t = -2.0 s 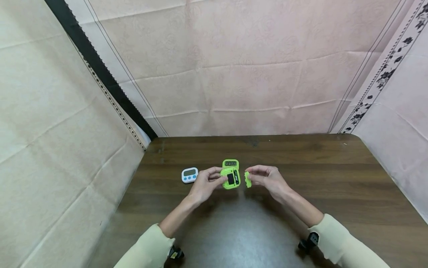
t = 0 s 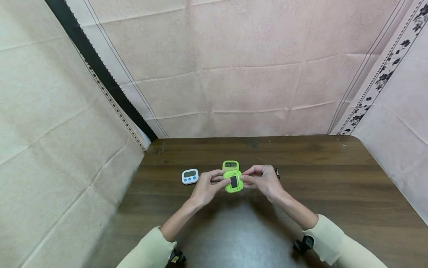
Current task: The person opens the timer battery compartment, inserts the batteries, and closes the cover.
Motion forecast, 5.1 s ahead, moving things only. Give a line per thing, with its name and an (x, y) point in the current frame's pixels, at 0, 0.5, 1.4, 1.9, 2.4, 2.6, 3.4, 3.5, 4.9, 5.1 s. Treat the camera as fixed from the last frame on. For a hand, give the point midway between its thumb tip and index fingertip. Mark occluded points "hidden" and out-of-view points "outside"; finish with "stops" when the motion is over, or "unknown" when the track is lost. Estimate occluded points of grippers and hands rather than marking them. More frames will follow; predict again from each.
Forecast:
green digital timer: (233, 182) (233, 181) (235, 182) (237, 182) (236, 186) (236, 187) (229, 185) (227, 185) (221, 184) (224, 187)
left hand: (229, 176) (229, 176) (231, 177) (232, 178) (232, 184) (231, 183) (221, 180) (219, 180) (191, 175) (199, 173)
right hand: (240, 177) (240, 179) (241, 180) (241, 182) (236, 183) (235, 185) (227, 184) (226, 184) (214, 178) (210, 176)

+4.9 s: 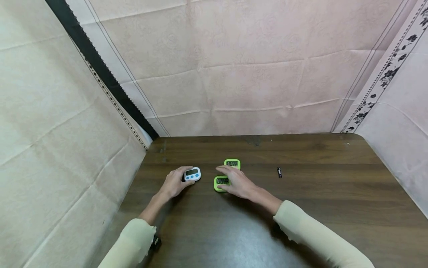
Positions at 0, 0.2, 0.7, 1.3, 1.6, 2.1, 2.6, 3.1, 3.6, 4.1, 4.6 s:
white and blue digital timer: (192, 174) (198, 172) (214, 171) (225, 166) (228, 168) (233, 171) (235, 172) (231, 173) (228, 174) stops
white battery cover: hidden hidden hidden hidden hidden (241, 170) (245, 171) (243, 187) stops
left hand: (192, 173) (200, 171) (215, 170) (223, 166) (227, 168) (231, 170) (233, 172) (228, 173) stops
right hand: (215, 177) (211, 175) (215, 172) (229, 166) (233, 167) (238, 171) (241, 171) (247, 176) (252, 181) (275, 167) (278, 171)

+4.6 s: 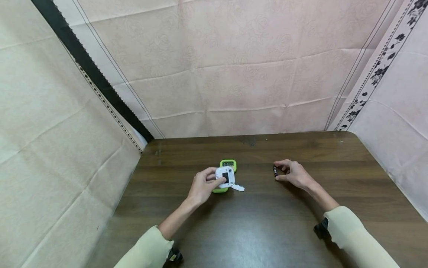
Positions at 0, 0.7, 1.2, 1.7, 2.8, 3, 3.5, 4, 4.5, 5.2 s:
white and blue digital timer: (225, 177) (227, 177) (230, 175) (232, 175) (234, 178) (234, 178) (235, 177) (231, 177) (225, 175) (225, 175)
black AAA battery: (276, 171) (266, 167) (250, 171) (244, 177) (239, 175) (240, 175) (241, 175) (237, 177) (230, 174) (230, 174)
left hand: (223, 177) (225, 176) (228, 174) (230, 173) (231, 176) (232, 176) (233, 175) (230, 176) (223, 174) (223, 174)
right hand: (273, 171) (264, 167) (248, 171) (242, 174) (238, 170) (237, 174) (238, 173) (239, 171) (236, 187) (237, 188)

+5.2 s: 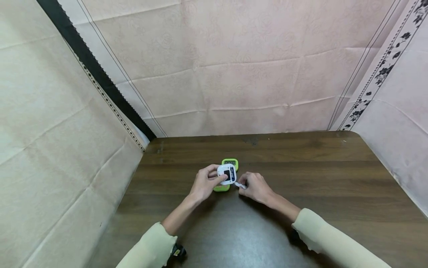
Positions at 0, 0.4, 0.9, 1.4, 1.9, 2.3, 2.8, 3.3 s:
white battery cover: (240, 185) (246, 183) (242, 174) (237, 175) (236, 175) (239, 176) hidden hidden
right hand: (238, 187) (241, 182) (241, 170) (236, 171) (236, 172) (237, 173) (234, 176) (225, 174)

